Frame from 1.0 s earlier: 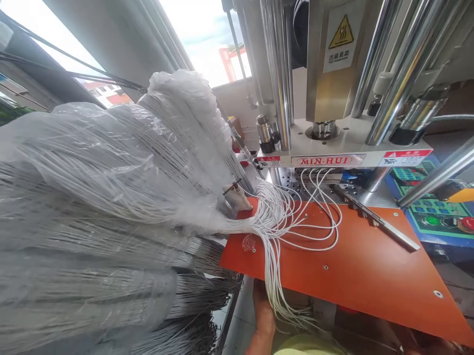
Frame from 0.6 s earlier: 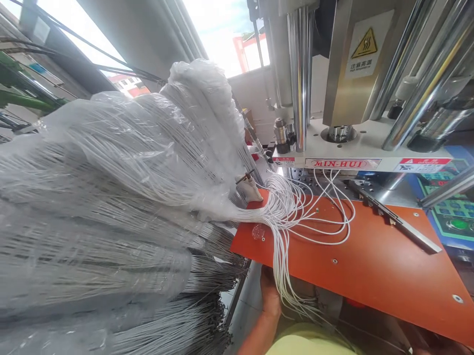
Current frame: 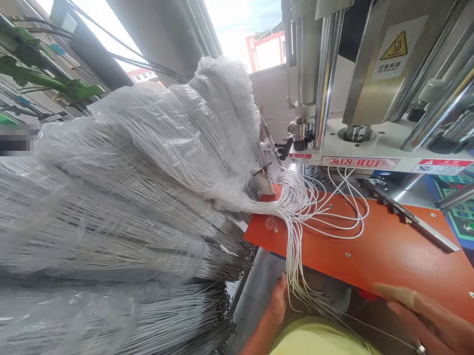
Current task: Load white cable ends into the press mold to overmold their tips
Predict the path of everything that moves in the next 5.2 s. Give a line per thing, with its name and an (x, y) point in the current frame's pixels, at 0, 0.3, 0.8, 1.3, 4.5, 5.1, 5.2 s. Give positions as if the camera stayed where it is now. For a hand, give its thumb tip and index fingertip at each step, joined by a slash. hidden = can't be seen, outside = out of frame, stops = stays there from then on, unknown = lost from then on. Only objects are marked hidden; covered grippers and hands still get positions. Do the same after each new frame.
long metal fixture bar: (411, 217) (411, 217) (411, 217) (411, 217) (411, 217) (402, 204) (387, 199)
bunch of white cables with bare connectors: hidden (296, 273) (326, 285) (341, 301) (363, 306) (364, 274) (360, 263)
left hand: (286, 272)/(299, 278) (305, 288)/(311, 282) (331, 296)/(335, 295) (346, 301)/(348, 293) (393, 306)/(376, 315) (391, 272)/(378, 269) (392, 261)/(379, 253)

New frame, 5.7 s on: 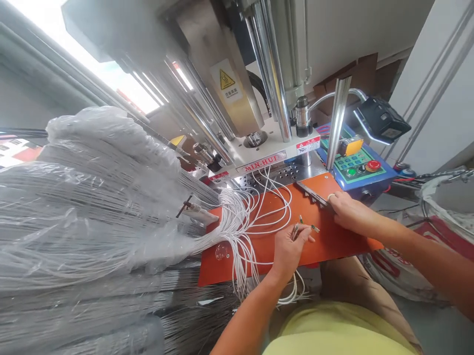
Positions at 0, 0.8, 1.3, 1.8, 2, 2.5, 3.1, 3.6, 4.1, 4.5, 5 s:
long metal fixture bar: (315, 196) (324, 212) (323, 221) (332, 257) (330, 257) (328, 252) (331, 254) (332, 253) (331, 250) (329, 248) (332, 251)
bunch of white cables with bare connectors: (295, 242) (311, 247) (312, 259) (320, 288) (315, 288) (310, 291) (324, 289) (326, 288) (306, 287) (310, 278) (311, 282)
left hand: (309, 229)/(311, 231) (322, 241)/(329, 237) (322, 254)/(331, 252) (327, 274)/(331, 265) (315, 269)/(322, 264) (298, 268)/(298, 257) (325, 283)/(335, 279) (328, 277)/(334, 274) (303, 252)/(296, 242) (311, 254)/(304, 246) (316, 256)/(309, 253)
right hand: (340, 212)/(333, 211) (332, 232)/(317, 220) (335, 246)/(322, 229) (344, 299)/(339, 261) (339, 290)/(337, 258) (340, 290)/(338, 261) (342, 289)/(335, 260) (342, 287)/(335, 258) (341, 283)/(336, 258) (340, 285)/(335, 268) (340, 283)/(339, 273)

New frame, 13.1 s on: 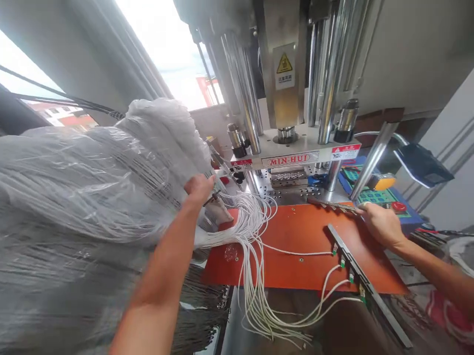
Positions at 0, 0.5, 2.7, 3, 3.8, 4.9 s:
long metal fixture bar: (364, 280) (360, 274) (291, 172) (296, 172) stops
long metal fixture bar: (315, 190) (323, 211) (313, 209) stops
bunch of white cables with bare connectors: (326, 286) (328, 289) (293, 199) (296, 202) (294, 211) (294, 209)
left hand: (217, 177)/(212, 181) (340, 261)/(350, 242) (272, 173)/(275, 174) (289, 178)/(289, 171) (293, 182)/(296, 182) (292, 179)/(295, 177)

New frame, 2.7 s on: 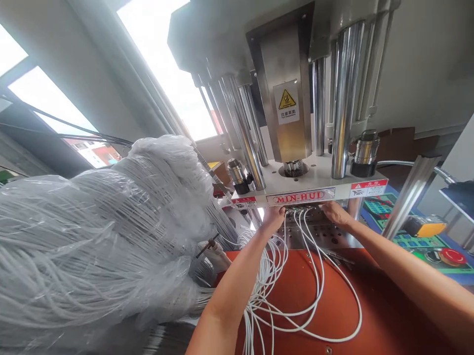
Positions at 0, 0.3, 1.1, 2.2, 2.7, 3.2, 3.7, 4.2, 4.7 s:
long metal fixture bar: (304, 207) (310, 207) (313, 208) (313, 209) (309, 208) (303, 210) (298, 208) (300, 210) (292, 212)
bunch of white cables with bare connectors: (310, 242) (313, 247) (312, 258) (313, 256) (312, 256) (311, 254) (309, 249) stops
left hand: (282, 209)/(285, 209) (302, 216)/(302, 207) (308, 220)/(311, 219) (306, 217)/(310, 214) (307, 226)/(310, 223) (302, 228)/(305, 216) (287, 222)/(293, 213) (294, 221)/(295, 218) (289, 224)/(287, 215)

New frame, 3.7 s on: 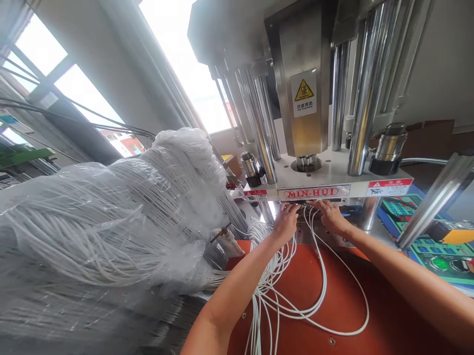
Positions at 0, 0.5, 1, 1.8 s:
right hand: (327, 217)/(310, 206) (324, 216)/(307, 203) (313, 214)/(297, 205) (335, 235)/(315, 216)

